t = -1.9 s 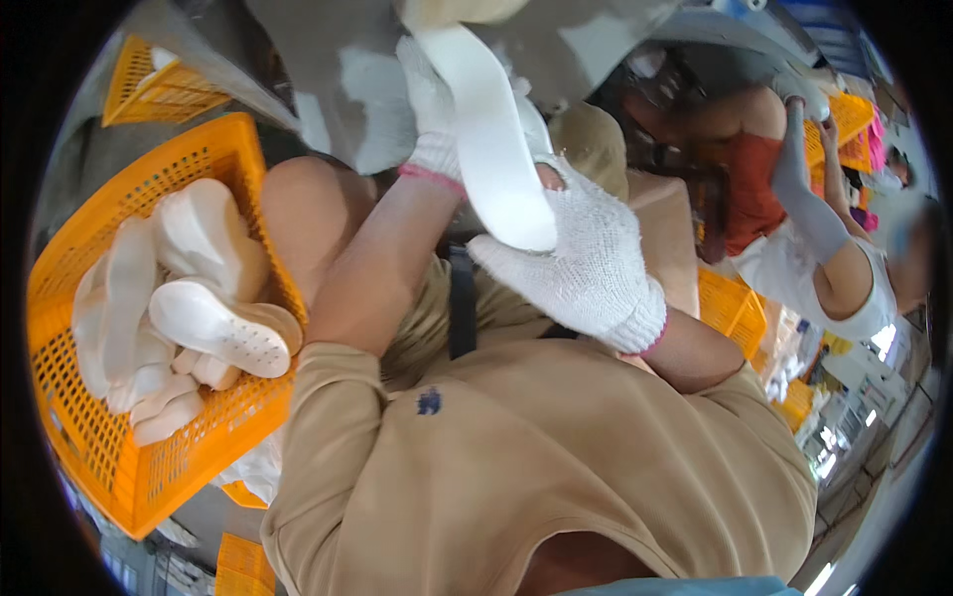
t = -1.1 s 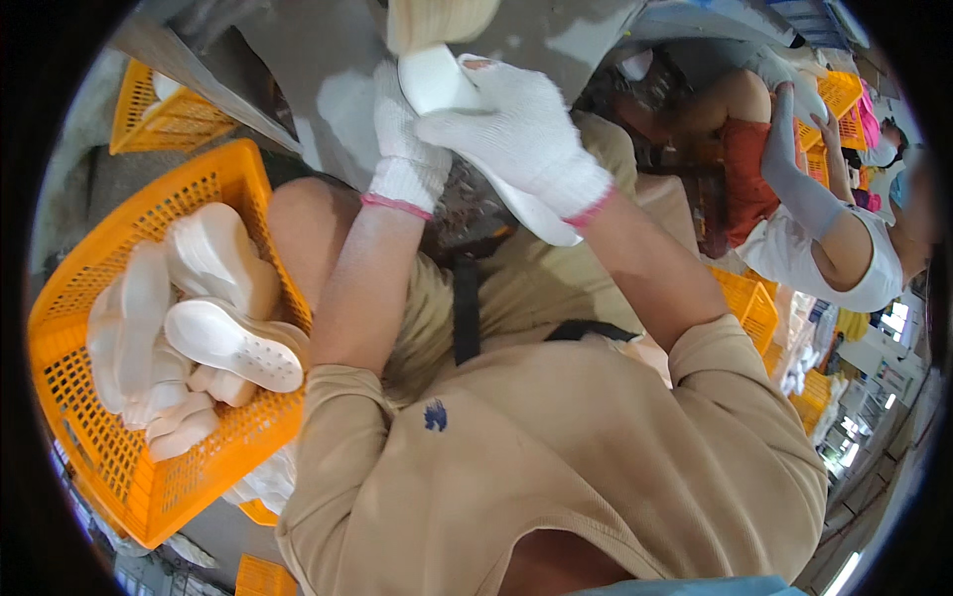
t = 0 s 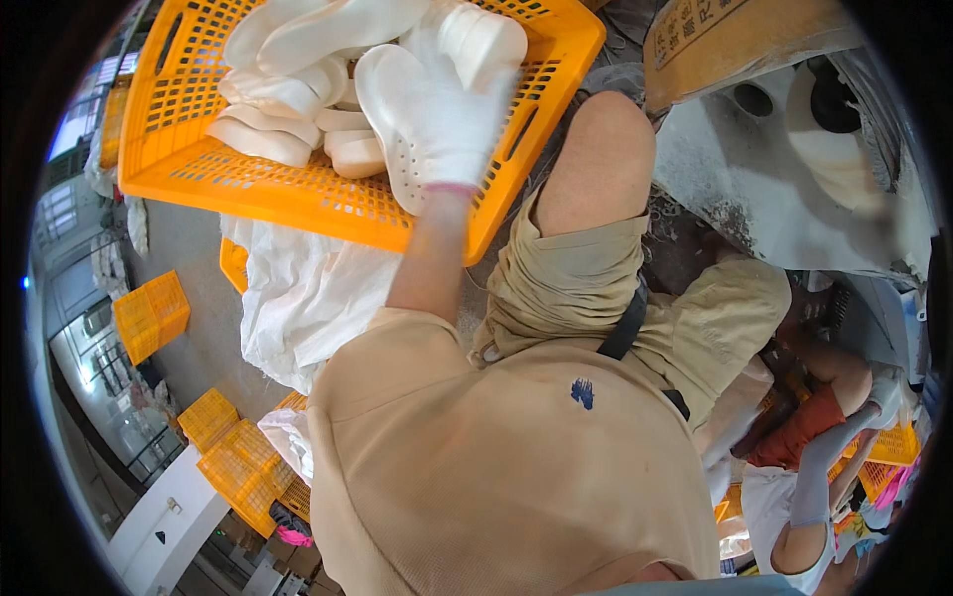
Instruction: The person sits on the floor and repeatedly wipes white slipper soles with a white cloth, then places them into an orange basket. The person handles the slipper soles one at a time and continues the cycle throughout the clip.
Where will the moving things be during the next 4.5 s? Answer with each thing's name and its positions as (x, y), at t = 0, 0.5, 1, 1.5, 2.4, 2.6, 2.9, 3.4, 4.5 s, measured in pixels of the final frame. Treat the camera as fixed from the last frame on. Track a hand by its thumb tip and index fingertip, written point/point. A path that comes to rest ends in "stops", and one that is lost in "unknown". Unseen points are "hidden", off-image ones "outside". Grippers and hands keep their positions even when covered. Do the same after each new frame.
white slipper sole: (395, 122) (685, 297) (859, 290) (821, 221) (842, 209) (798, 230) (827, 254) (786, 197) (763, 236)
left hand: (508, 74)/(471, 63) (697, 342)/(731, 300) (838, 224)/(844, 226) (755, 184)/(731, 118) (772, 130)/(760, 130) (745, 197)/(730, 177) (809, 237)/(805, 233) (772, 138)/(785, 163) (736, 124)/(765, 199)
right hand: (734, 423)/(742, 413) (778, 351)/(776, 317) (837, 345)/(846, 335) (848, 223)/(840, 220) (856, 239)/(849, 237) (854, 209)/(844, 210) (791, 303)/(809, 274) (751, 218)/(766, 235) (725, 276)/(753, 253)

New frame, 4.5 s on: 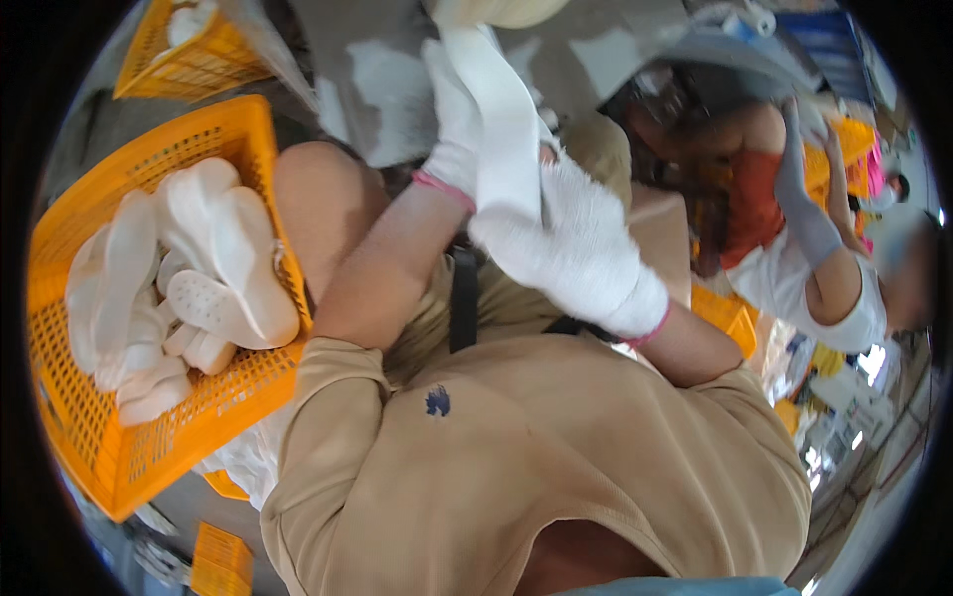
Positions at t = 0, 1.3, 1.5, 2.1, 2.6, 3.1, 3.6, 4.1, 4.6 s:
white slipper sole: (500, 127) (533, 148) (546, 148) hidden hidden hidden hidden hidden hidden
white slipper sole: (250, 268) (250, 268) (250, 268) (216, 242) (591, 160) (538, 28) (508, 87) (579, 14) (573, 82)
left hand: (418, 50)/(508, 77) (432, 54)/(482, 42) (451, 30)/(504, 18) (232, 263)/(209, 249) (562, 106)/(567, 99) (478, 19)/(472, 24) (493, 97)/(474, 79) (564, 10)/(560, 11) (573, 41)/(549, 29)
right hand: (486, 206)/(507, 151) (548, 228)/(554, 198) (588, 212)/(587, 190) (652, 247)/(661, 226) (648, 242)/(662, 204) (624, 37)/(615, 40) outside/(581, 3) (645, 36)/(662, 41) (589, 74)/(611, 29)

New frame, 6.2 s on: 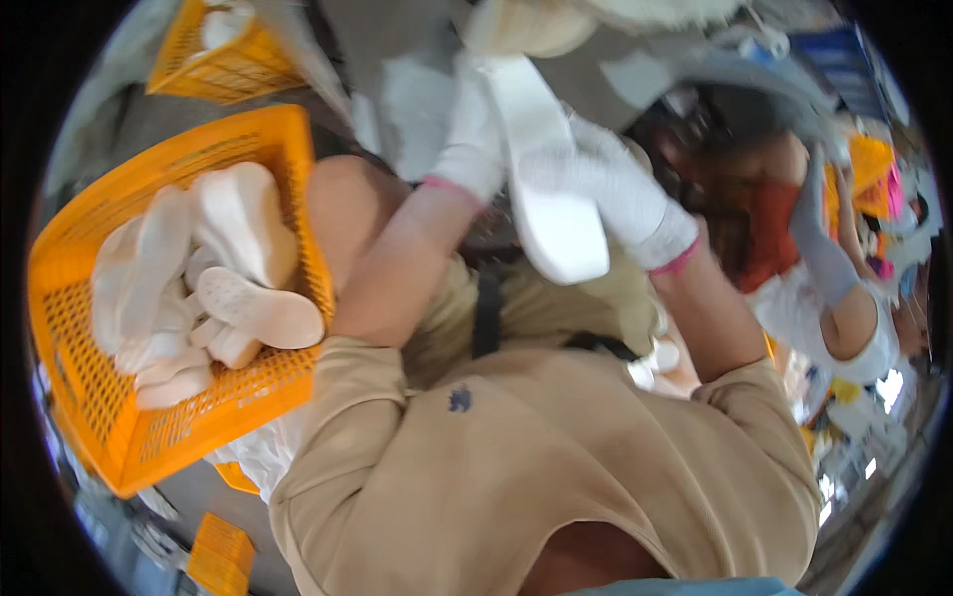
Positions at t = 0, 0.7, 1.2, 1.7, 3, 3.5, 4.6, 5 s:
white slipper sole: (542, 167) (529, 150) (508, 77) (531, 127) (711, 232) hidden hidden hidden
white slipper sole: hidden hidden hidden hidden hidden (258, 229) (609, 190) (600, 60)
left hand: (475, 49)/(516, 60) (462, 71)/(526, 82) (451, 62)/(481, 55) (462, 63)/(502, 58) (409, 166)/(395, 153) (274, 244)/(272, 244) (539, 152)/(545, 147) (545, 31)/(564, 37)
right hand: (523, 157)/(504, 137) (525, 226)/(553, 187) (477, 98)/(520, 79) (520, 217)/(528, 173) (736, 278)/(716, 265) (685, 250)/(688, 241) (678, 281)/(667, 257) (665, 117)/(663, 96)

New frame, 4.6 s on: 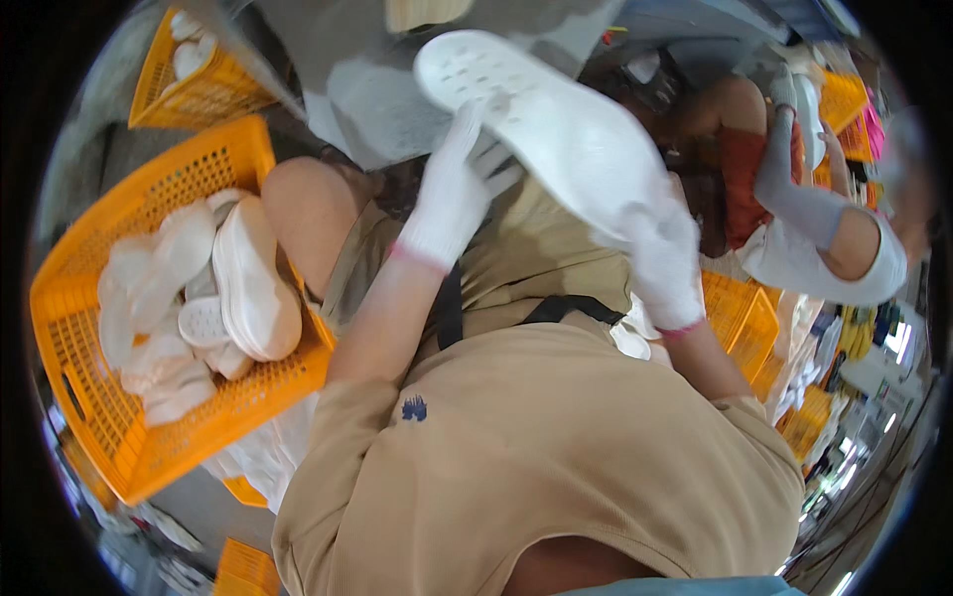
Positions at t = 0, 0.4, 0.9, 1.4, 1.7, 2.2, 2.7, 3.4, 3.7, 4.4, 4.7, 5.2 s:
white slipper sole: (548, 134) (525, 22) (465, 75) (538, 65) outside (548, 63) (445, 55) (462, 101) (457, 104) (423, 53) (427, 51) (475, 127)
left hand: (473, 110)/(485, 109) (476, 9)/(497, 14) (443, 95)/(397, 70) (531, 46)/(521, 42) outside/(505, 3) (547, 30)/(531, 33) (393, 30)/(421, 21) (395, 23)/(439, 18) (432, 46)/(467, 40) (400, 37)/(418, 35) (382, 43)/(415, 36) (411, 46)/(443, 42)
right hand: (636, 213)/(622, 193) (585, 53)/(583, 36) outside (564, 73)/(565, 54) (561, 9)/(577, 10) (552, 61)/(560, 18) (452, 99)/(464, 79) (421, 70)/(416, 62) (452, 153)/(476, 108) (408, 94)/(440, 63) (395, 77)/(437, 57) (455, 144)/(470, 108)

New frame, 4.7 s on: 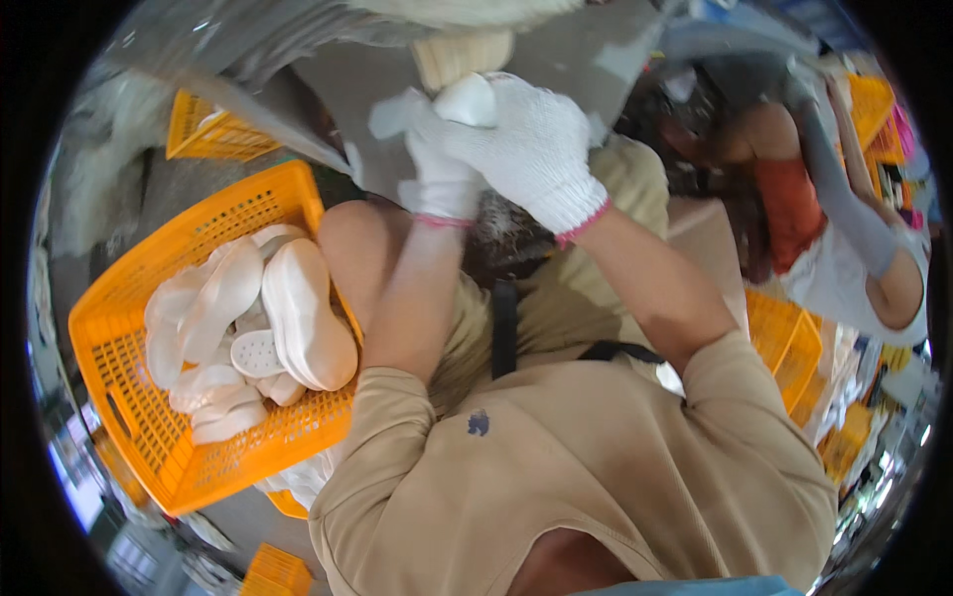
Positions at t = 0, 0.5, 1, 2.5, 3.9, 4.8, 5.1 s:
white slipper sole: (466, 101) (521, 179) (536, 179) (470, 138) hidden hidden hidden
stack of white slipper soles: (287, 319) (287, 319) (287, 319) (287, 319) (298, 319) (312, 363) (254, 411)
white slipper sole: (314, 313) (314, 313) (314, 313) (314, 313) (314, 300) (324, 352) (257, 375)
left hand: (419, 91)/(451, 81) (449, 89)/(480, 82) (443, 91)/(484, 81) (382, 91)/(400, 78) (283, 325)/(284, 322) (278, 378)/(297, 354) (245, 440)/(246, 421)
right hand: (437, 140)/(478, 111) (503, 209)/(516, 165) (566, 256)/(574, 223) (463, 135)/(469, 120) (578, 244)/(577, 217) (353, 383)/(328, 333) (290, 370)/(284, 317)

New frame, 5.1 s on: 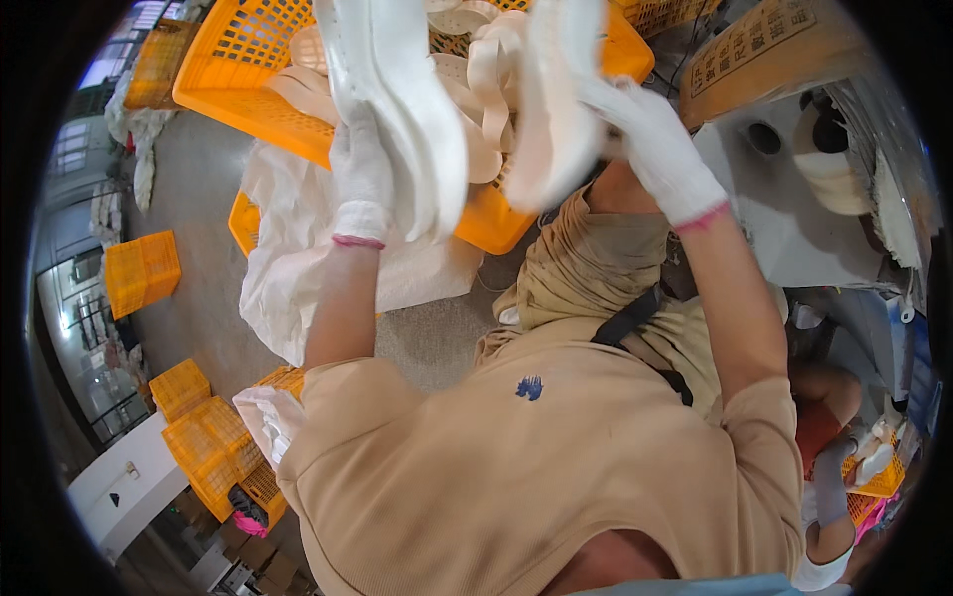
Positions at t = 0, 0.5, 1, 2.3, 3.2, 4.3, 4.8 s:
stack of white slipper soles: (396, 112) (459, 88) (489, 84) stops
white slipper sole: (557, 97) (709, 264) (795, 289) (814, 264) (834, 265) (771, 251) (798, 225)
left hand: (365, 117)/(376, 109) (485, 110)/(443, 92) (784, 243)/(781, 239) (794, 248)/(786, 232) (812, 248)/(801, 243) (766, 146)/(786, 179) (763, 148)/(795, 198)
right hand: (588, 135)/(581, 103) (724, 348)/(722, 290) (761, 365)/(762, 346) (838, 241)/(832, 245) (807, 287)/(826, 272) (770, 219)/(777, 208) (759, 253)/(785, 248)

